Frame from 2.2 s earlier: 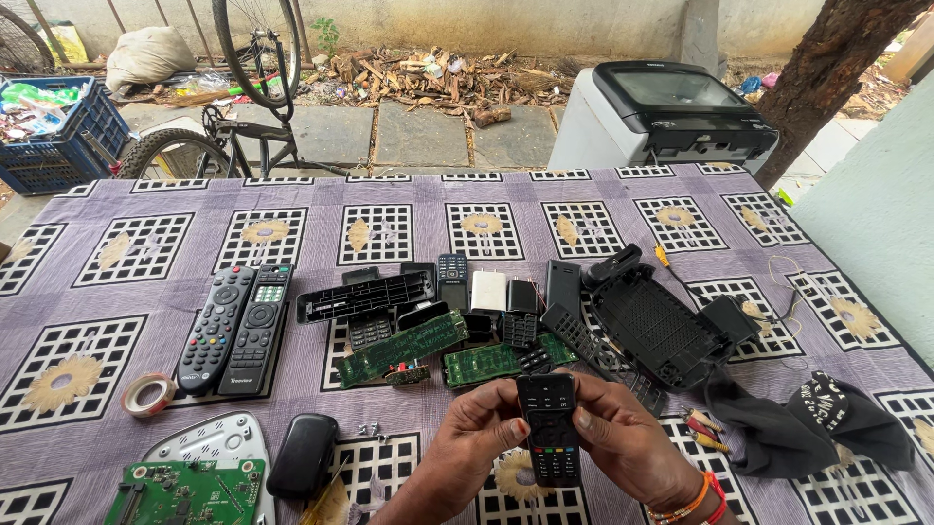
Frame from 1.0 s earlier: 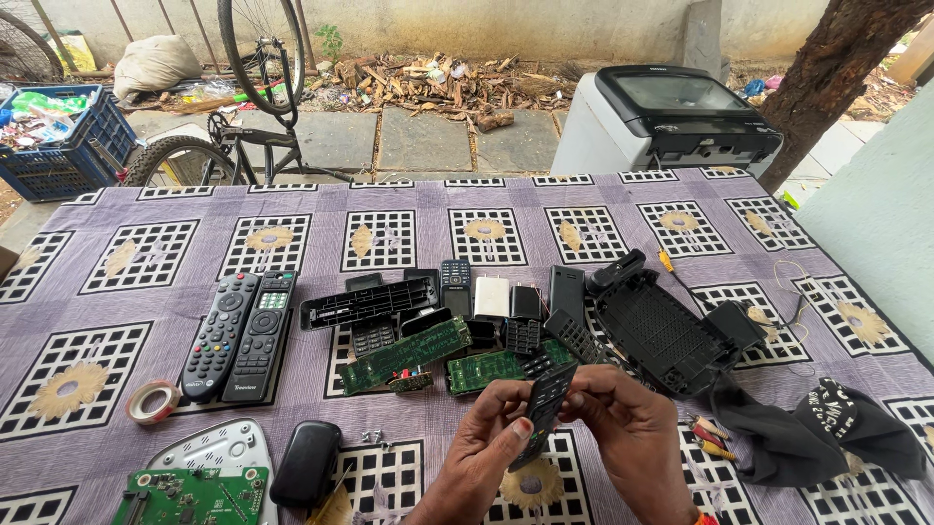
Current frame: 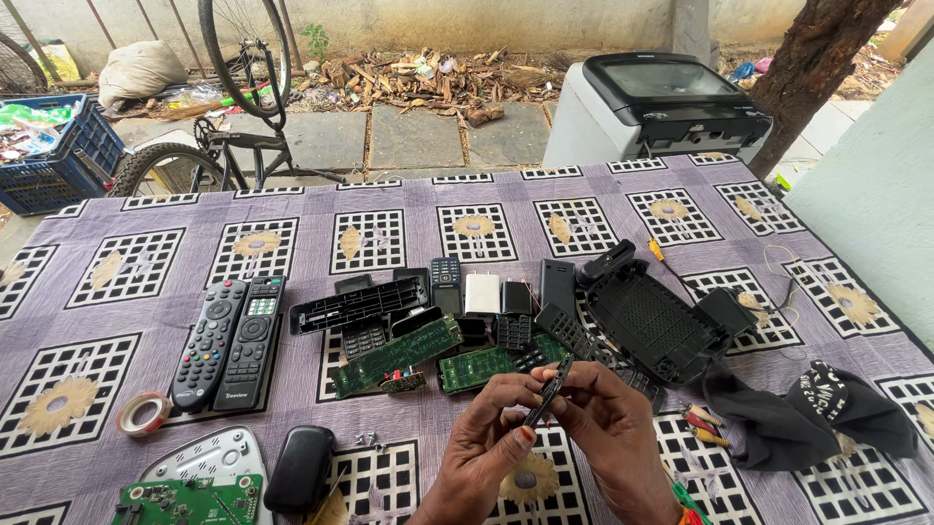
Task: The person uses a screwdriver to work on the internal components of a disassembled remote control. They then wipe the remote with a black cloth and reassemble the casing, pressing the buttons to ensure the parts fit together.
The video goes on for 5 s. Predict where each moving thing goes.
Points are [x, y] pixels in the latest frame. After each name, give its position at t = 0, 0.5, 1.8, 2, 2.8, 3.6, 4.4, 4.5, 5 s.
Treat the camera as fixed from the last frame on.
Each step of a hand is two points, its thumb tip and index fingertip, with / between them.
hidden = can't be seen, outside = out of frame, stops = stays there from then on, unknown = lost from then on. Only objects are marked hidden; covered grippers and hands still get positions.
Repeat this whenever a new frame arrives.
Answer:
black rubber remote keypad: [547, 395] [513, 399] [529, 426] [529, 427] [528, 418] [530, 392] [536, 403] [534, 403] [547, 381]
left hand: [530, 424]/[538, 405] [502, 401]/[514, 386] [503, 411]/[515, 407] [503, 414]/[512, 408] [497, 401]/[521, 404] [508, 408]/[512, 397] [517, 425]/[514, 412] [517, 425]/[514, 412] [518, 421]/[519, 402]
right hand: [555, 401]/[548, 378] [560, 397]/[548, 373] [560, 411]/[531, 402] [557, 414]/[527, 402] [551, 410]/[541, 411] [551, 403]/[544, 402] [554, 406]/[537, 407] [553, 406]/[539, 410] [565, 391]/[552, 388]

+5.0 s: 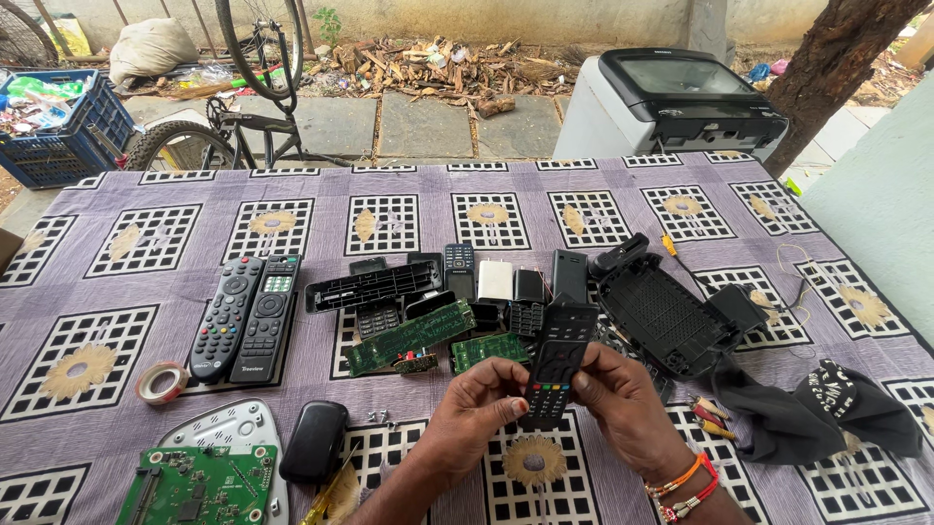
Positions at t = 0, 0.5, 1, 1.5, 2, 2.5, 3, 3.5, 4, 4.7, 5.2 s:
black rubber remote keypad: [556, 366] [542, 361] [544, 369] [543, 358] [546, 352] [539, 351] [544, 346] [559, 337] [564, 339] [555, 349] [534, 334]
left hand: [527, 403]/[528, 386] [518, 391]/[522, 385] [517, 394]/[526, 389] [516, 391]/[520, 384] [522, 393]/[530, 394] [518, 385]/[523, 397] [516, 381]/[523, 396] [527, 400]/[532, 385] [526, 405]/[528, 366] [527, 403]/[532, 396] [519, 392]/[524, 388]
right hand: [574, 377]/[561, 373] [564, 383]/[554, 385] [562, 385]/[549, 393] [561, 384]/[545, 387] [564, 382]/[549, 381] [559, 385]/[550, 389] [559, 385]/[552, 384] [569, 375]/[564, 377] [571, 375]/[560, 373] [570, 384]/[561, 382] [560, 385]/[536, 384]

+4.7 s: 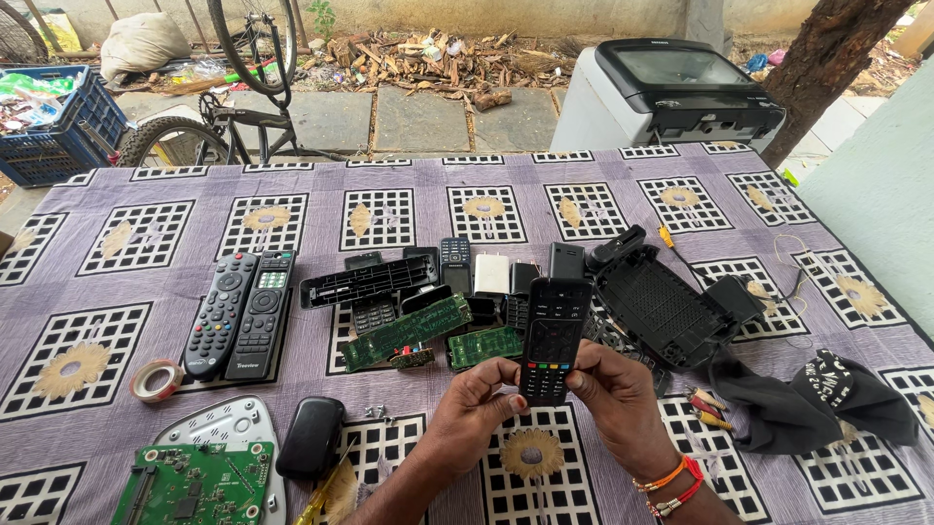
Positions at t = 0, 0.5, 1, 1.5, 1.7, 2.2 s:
black rubber remote keypad: [553, 343] [532, 328] [534, 324] [525, 329] [531, 330] [532, 320]
right hand: [568, 378]/[559, 375] [558, 379]/[534, 378] [560, 372]/[535, 374] [556, 377]/[541, 373] stops

